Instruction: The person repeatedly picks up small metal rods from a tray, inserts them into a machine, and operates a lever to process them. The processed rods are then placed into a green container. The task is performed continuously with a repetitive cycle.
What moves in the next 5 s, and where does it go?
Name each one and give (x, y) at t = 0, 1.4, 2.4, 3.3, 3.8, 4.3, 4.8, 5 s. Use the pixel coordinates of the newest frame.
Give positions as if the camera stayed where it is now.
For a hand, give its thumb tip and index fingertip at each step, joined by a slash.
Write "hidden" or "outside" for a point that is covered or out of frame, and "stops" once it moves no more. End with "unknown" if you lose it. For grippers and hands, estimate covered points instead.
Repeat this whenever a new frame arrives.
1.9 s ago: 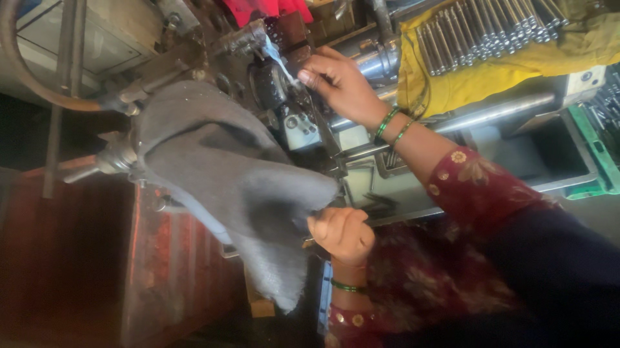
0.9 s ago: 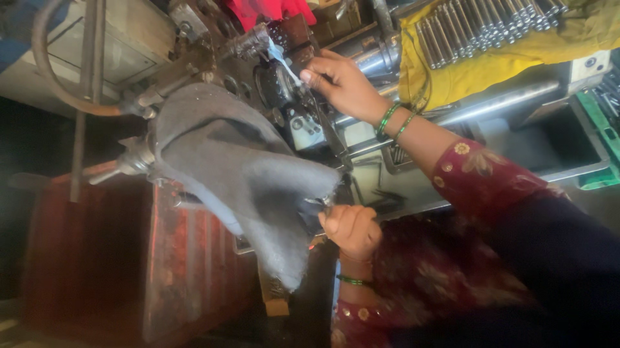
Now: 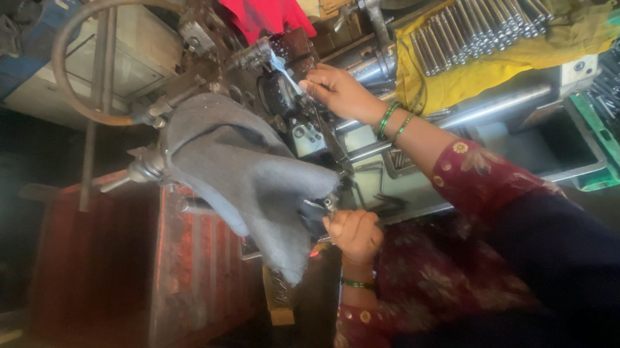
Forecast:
small metal rod: (298, 91) (319, 81) hidden hidden hidden hidden hidden hidden
right hand: (303, 87)/(313, 93) (339, 62)/(332, 64) (331, 101)/(315, 74) (340, 112)/(322, 78) stops

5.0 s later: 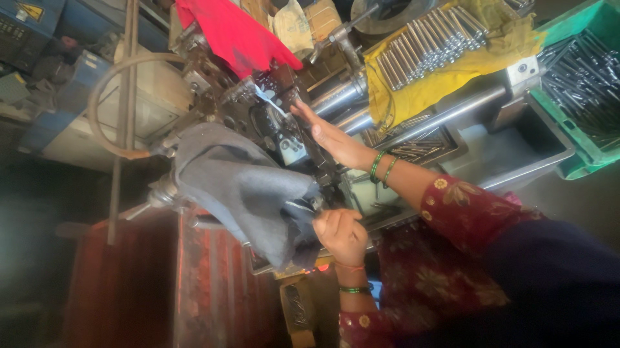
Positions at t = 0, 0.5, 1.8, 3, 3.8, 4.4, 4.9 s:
machine lever handle: (322, 214) (321, 214) (313, 216) stops
handful of metal rods: hidden hidden (595, 90) (538, 88) hidden hidden (456, 15)
left hand: (349, 217)/(358, 217) (350, 216)/(357, 217) (334, 219)/(345, 215) (330, 217)/(343, 215) (336, 219)/(346, 218) stops
right hand: (316, 127)/(299, 100) (315, 128)/(298, 101) (596, 86)/(598, 84) (534, 92)/(541, 87) unknown

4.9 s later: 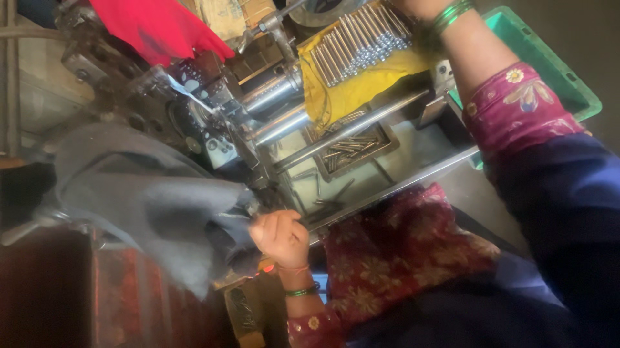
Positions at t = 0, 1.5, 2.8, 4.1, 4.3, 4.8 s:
machine lever handle: (259, 217) (261, 213) (265, 216) (270, 218) stops
small metal rod: hidden hidden (505, 65) (270, 88) (267, 90) (228, 106)
left hand: (289, 219)/(297, 217) (288, 216)/(298, 211) (289, 215)/(299, 213) (301, 218)/(309, 222) (302, 218)/(309, 221) (306, 218)/(313, 219)
right hand: outside/(382, 1) (501, 110)/(498, 100) (504, 58)/(499, 60) (281, 90)/(279, 82) (275, 92)/(276, 85) (229, 104)/(234, 98)

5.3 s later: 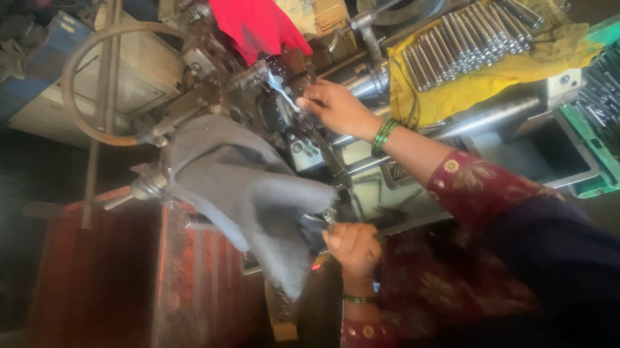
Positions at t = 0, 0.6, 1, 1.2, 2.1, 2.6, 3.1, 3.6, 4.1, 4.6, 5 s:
small metal rod: (297, 107) (296, 106) (312, 99) (330, 75) hidden hidden hidden hidden hidden hidden hidden
right hand: (299, 104)/(305, 103) (299, 104)/(306, 107) (321, 92)/(328, 101) (344, 76)/(345, 87) (321, 106)/(305, 96) (337, 121)/(321, 84) (335, 122)/(316, 90) stops

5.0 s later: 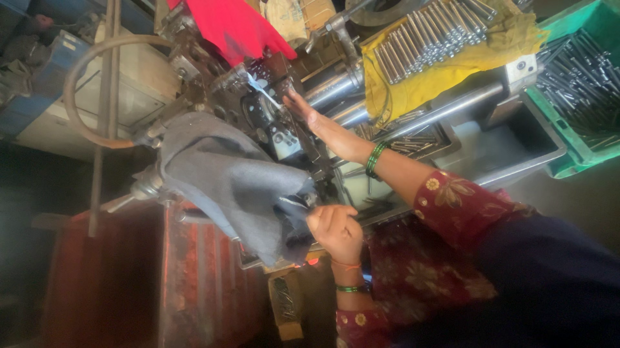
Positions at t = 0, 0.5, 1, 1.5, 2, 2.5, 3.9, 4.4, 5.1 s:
handful of metal rods: hidden hidden hidden hidden hidden hidden hidden (542, 93) (584, 64)
left hand: (345, 212)/(354, 212) (345, 212)/(354, 211) (344, 212)/(353, 211) (343, 211)/(352, 210) (331, 215)/(343, 211) (330, 211)/(340, 209) (330, 207)/(342, 208) stops
right hand: (313, 116)/(293, 90) (312, 118)/(292, 93) (312, 118)/(292, 93) (312, 116)/(291, 92) (405, 143)/(396, 119) (586, 92)/(587, 88) (552, 79)/(566, 76) (536, 100)/(542, 96) (576, 64)/(577, 62)

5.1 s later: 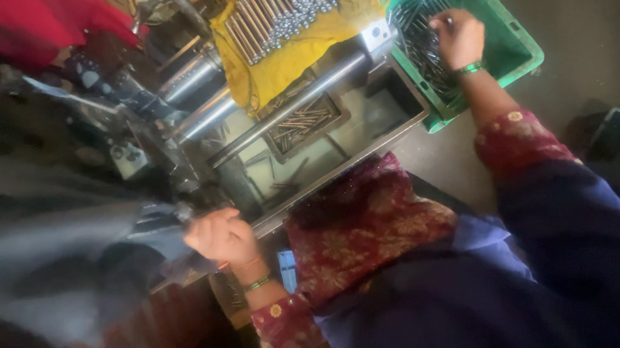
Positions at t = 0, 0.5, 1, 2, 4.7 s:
machine lever handle: (193, 220) (195, 221) (191, 225) (191, 228) (202, 236)
handful of metal rods: (442, 25) (441, 80) outside outside hidden
left hand: (223, 214)/(234, 211) (226, 215)/(238, 212) (226, 220)/(234, 217) (224, 219)/(233, 220) (236, 224)/(239, 219)
right hand: (436, 25)/(437, 23) (441, 76)/(439, 71) outside outside unknown

